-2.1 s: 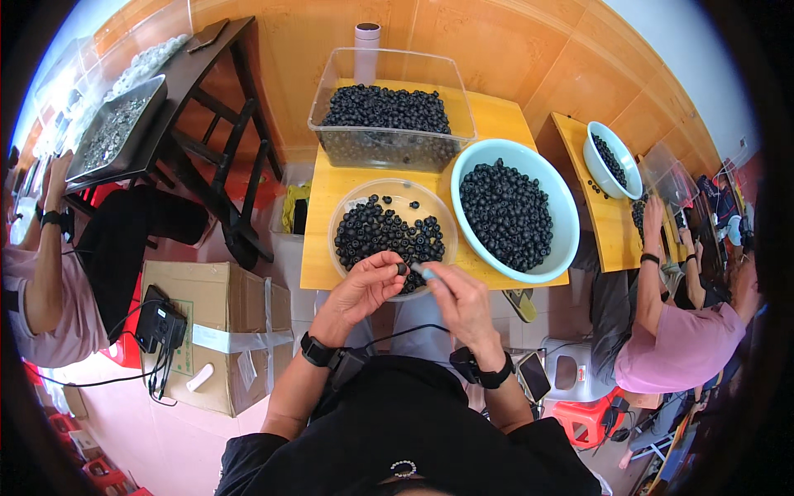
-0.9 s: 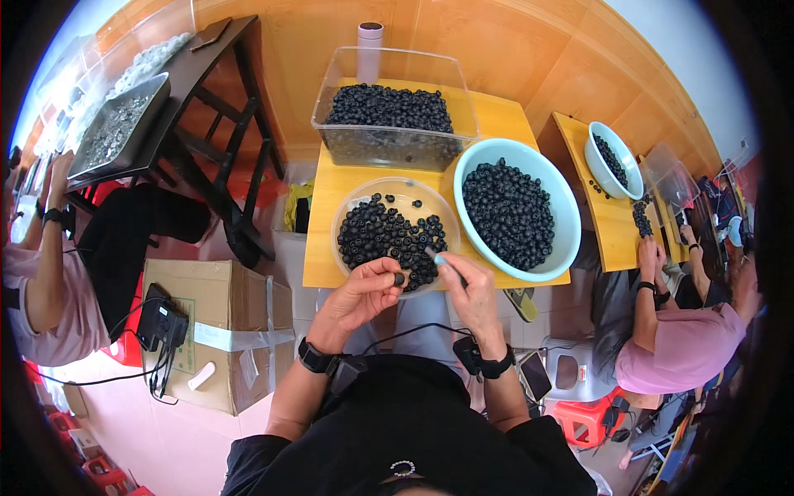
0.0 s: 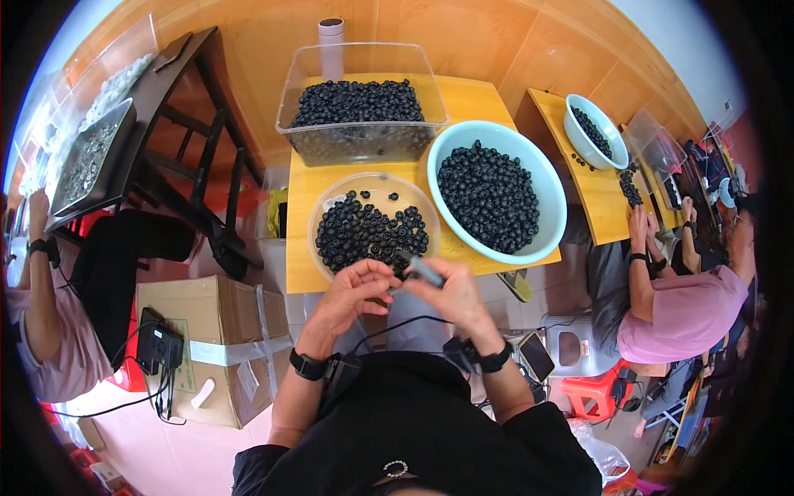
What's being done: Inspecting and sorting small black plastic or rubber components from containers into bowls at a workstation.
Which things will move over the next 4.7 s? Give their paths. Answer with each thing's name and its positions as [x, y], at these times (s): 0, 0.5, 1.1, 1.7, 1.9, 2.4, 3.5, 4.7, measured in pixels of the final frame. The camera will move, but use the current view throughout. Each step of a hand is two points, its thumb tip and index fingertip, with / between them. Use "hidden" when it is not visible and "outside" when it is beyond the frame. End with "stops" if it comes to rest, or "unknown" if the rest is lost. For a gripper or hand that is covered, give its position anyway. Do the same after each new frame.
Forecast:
small knife with light blue handle: [423, 270] [502, 229] [504, 232] [501, 232] [499, 233] [446, 272] [406, 272] [405, 292]
small black round component: hidden hidden [410, 274] [404, 281] [399, 270] [390, 266] [389, 279] [388, 298]
left hand: [384, 284]/[386, 272] [395, 274]/[397, 265] [413, 282]/[414, 270] [406, 288]/[409, 277] [397, 275]/[398, 265] [386, 267]/[390, 255] [378, 280]/[378, 273] [383, 291]/[382, 274]
right hand: [411, 281]/[414, 265] [494, 231]/[499, 222] [491, 231]/[496, 227] [490, 231]/[494, 228] [489, 232]/[493, 230] [433, 273]/[436, 266] [413, 277]/[414, 265] [402, 294]/[400, 272]

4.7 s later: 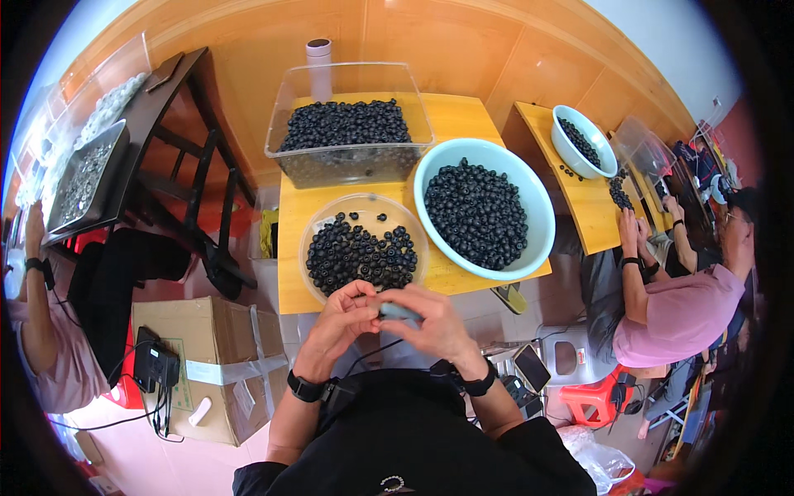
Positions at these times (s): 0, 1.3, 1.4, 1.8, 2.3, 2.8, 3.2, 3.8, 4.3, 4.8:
small knife with light blue handle: [395, 311] [490, 253] [489, 252] [424, 312] [429, 267] [398, 305] [398, 307] [416, 302] [405, 309] [492, 250]
small black round component: hidden [402, 282] [400, 282] [369, 304] [367, 277] [385, 293] [383, 299] [383, 307] [388, 316] hidden
left hand: [374, 310]/[372, 294] [399, 285]/[404, 274] [399, 285]/[403, 274] [373, 314]/[366, 298] [364, 284]/[367, 267] [377, 298]/[380, 284] [377, 304]/[374, 295] [374, 310]/[370, 300] [381, 315]/[375, 303] [355, 289]/[355, 283]
right hand: [391, 313]/[389, 292] [487, 253]/[491, 246] [486, 253]/[491, 247] [413, 319]/[415, 305] [433, 277]/[417, 264] [400, 311]/[398, 295] [403, 315]/[398, 298] [400, 309]/[401, 291] [385, 324]/[385, 312] [484, 251]/[490, 235]

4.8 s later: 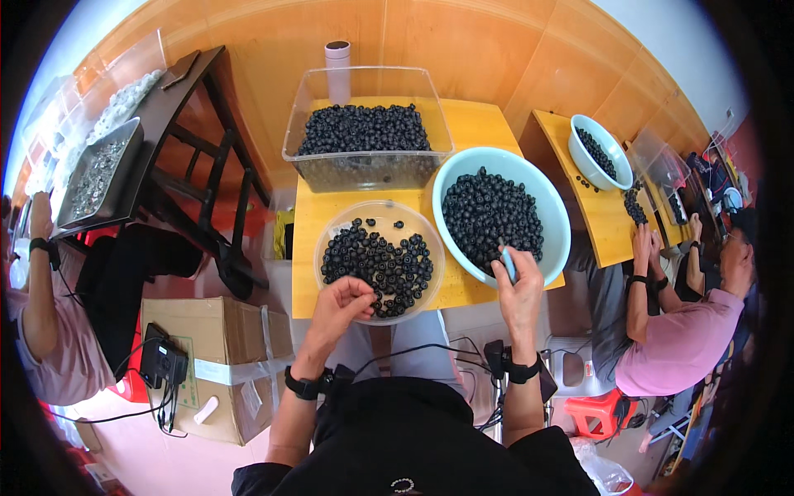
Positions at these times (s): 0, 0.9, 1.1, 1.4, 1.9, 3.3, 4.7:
small knife with light blue handle: [507, 263] [488, 274] [491, 273] [490, 274] [467, 285] [433, 287] [423, 300]
small black round component: hidden hidden hidden hidden [397, 289] [398, 318] [393, 316]
left hand: [369, 296]/[369, 290] [392, 246]/[401, 243] [390, 260]/[399, 253] [394, 262]/[401, 254] [391, 295]/[397, 278] [390, 318]/[396, 309] [382, 315]/[383, 307]
right hand: [499, 264]/[506, 248] [491, 276]/[491, 272] [492, 276]/[492, 270] [491, 276]/[491, 270] [462, 289]/[469, 270] [437, 294]/[436, 287] [421, 310]/[422, 298]

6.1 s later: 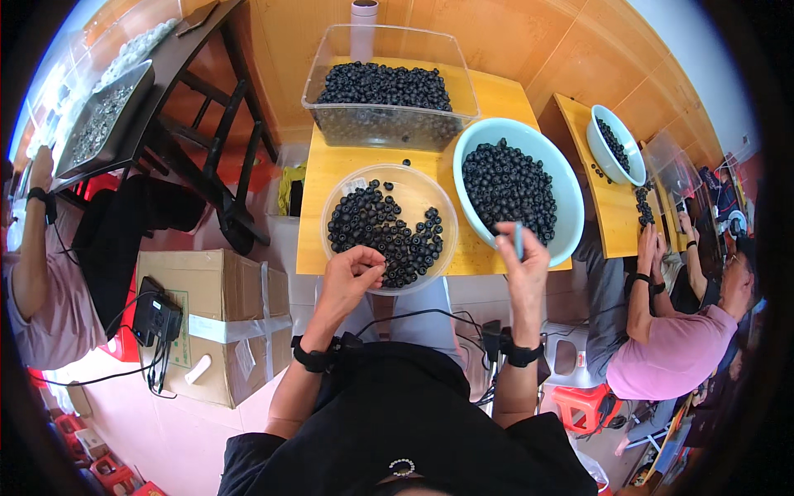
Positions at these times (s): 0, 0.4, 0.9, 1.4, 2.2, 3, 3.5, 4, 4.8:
small knife with light blue handle: [517, 239] [464, 262] [457, 265] [461, 266] [420, 272] [430, 268] [415, 275] [436, 274] [511, 232]
small black round component: hidden hidden hidden [402, 252] [405, 261] [396, 263] [400, 265] [403, 275] hidden
left hand: [383, 270]/[383, 261] [420, 253]/[421, 241] [417, 256]/[418, 247] [394, 250]/[392, 244] [392, 260]/[398, 250] [385, 262]/[387, 253] [386, 263]/[387, 254] [391, 275]/[392, 267] [387, 262]/[388, 252]
right hand: [496, 239]/[501, 224] [450, 264]/[449, 255] [445, 269]/[444, 263] [447, 270]/[445, 262] [419, 281]/[422, 263] [428, 274]/[430, 260] [412, 284]/[416, 266] [425, 278]/[427, 258] [500, 234]/[508, 219]

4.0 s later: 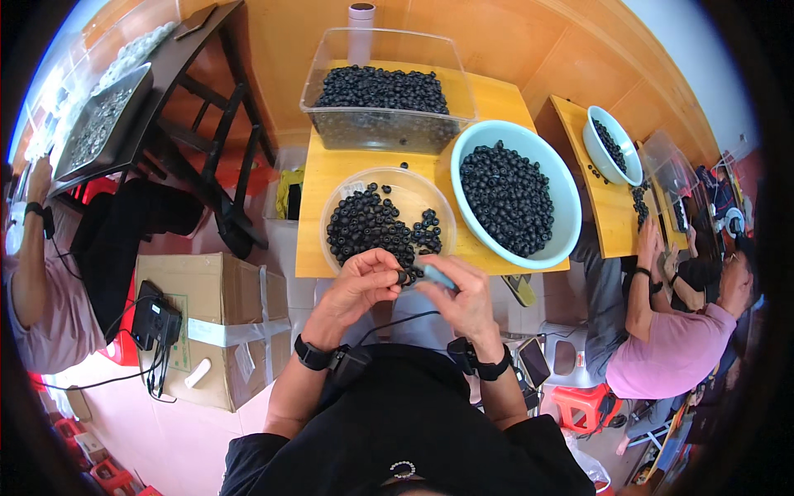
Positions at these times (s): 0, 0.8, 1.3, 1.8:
small knife with light blue handle: [435, 275] [509, 233] [458, 262] [450, 263]
small black round component: hidden hidden [415, 240] [411, 260]
left hand: [391, 276]/[392, 268] [387, 263]/[387, 254] [413, 247]/[418, 236] [401, 259]/[408, 248]
right hand: [424, 279]/[427, 260] [499, 235]/[506, 220] [451, 264]/[453, 255] [442, 270]/[444, 259]

